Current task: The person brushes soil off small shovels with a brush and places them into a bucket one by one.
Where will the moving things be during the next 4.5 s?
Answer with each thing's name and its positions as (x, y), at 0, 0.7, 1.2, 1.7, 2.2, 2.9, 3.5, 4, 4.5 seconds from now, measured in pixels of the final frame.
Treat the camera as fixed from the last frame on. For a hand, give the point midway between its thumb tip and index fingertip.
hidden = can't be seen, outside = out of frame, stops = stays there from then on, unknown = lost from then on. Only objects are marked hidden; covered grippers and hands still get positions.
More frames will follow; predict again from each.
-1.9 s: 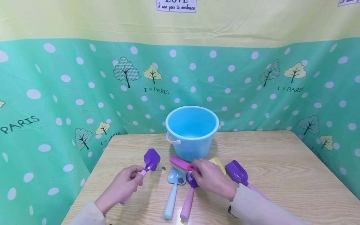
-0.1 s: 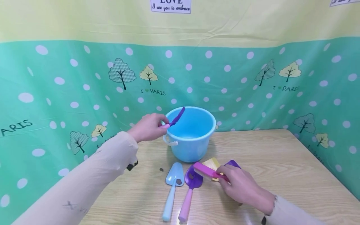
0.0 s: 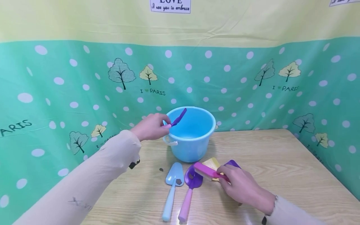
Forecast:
purple square shovel with pink handle: (175, 122) (193, 128) (194, 136) (192, 137) stops
left hand: (169, 127) (184, 130) (189, 134) (189, 135) (188, 134) (188, 132) (180, 138) (176, 160) (172, 176)

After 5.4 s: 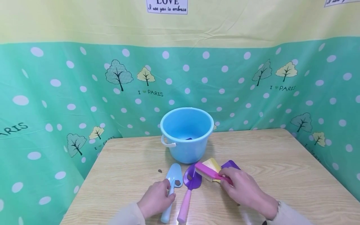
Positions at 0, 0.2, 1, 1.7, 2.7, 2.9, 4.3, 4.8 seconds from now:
light blue trowel: (172, 189) (172, 189) (171, 190) (169, 191) (166, 191) (165, 191) (161, 195) (160, 196)
pink scrubbing brush: (210, 173) (210, 173) (208, 174) (206, 174) (191, 175) (185, 175) (176, 176) (176, 171)
left hand: (170, 195) (171, 197) (169, 200) (167, 200) (164, 199) (162, 199) (158, 203) (156, 204)
right hand: (218, 181) (218, 181) (216, 182) (214, 181) (198, 181) (193, 183) (182, 184) (181, 177)

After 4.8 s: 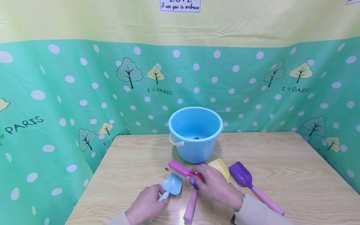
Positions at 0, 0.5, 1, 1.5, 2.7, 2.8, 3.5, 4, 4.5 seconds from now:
pink scrubbing brush: (184, 170) (177, 186) (180, 179) (185, 173) (182, 178) (183, 177) (191, 169) (193, 166) (194, 165)
right hand: (189, 177) (183, 192) (186, 186) (188, 180) (187, 188) (188, 186) (195, 177) (199, 174) (200, 173)

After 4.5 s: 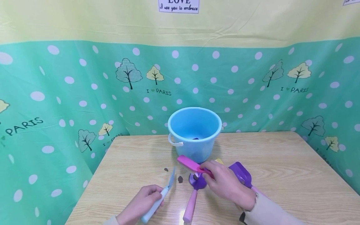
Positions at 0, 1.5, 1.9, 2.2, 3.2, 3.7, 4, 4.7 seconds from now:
pink scrubbing brush: (193, 166) (177, 174) (174, 181) (178, 177) (188, 169) (173, 180) (175, 180) (184, 173)
right hand: (199, 173) (186, 185) (182, 191) (184, 188) (190, 179) (181, 189) (182, 189) (188, 182)

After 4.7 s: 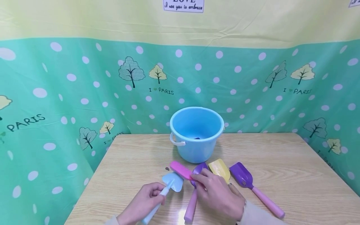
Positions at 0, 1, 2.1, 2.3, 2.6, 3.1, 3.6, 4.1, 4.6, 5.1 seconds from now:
light blue trowel: (165, 191) (165, 190) (160, 181) (157, 178) (158, 174) (159, 165) (162, 152) (174, 139) (185, 132) (191, 128)
pink scrubbing brush: (186, 173) (195, 168) (205, 172) (208, 172) (211, 172) (215, 174) (218, 174) (219, 174) (220, 173) (223, 172)
left hand: (164, 199) (165, 196) (158, 185) (155, 182) (156, 178) (156, 169) (160, 157) (171, 143) (182, 136) (183, 133)
right hand: (190, 182) (201, 175) (214, 179) (217, 180) (220, 181) (223, 183) (226, 183) (228, 183) stops

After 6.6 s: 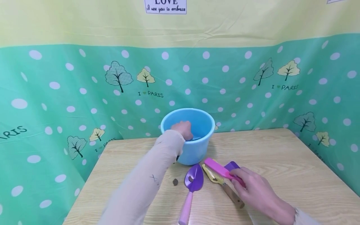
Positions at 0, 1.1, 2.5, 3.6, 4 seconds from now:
left hand: (188, 135) (188, 135) (188, 155) (185, 195) (185, 204)

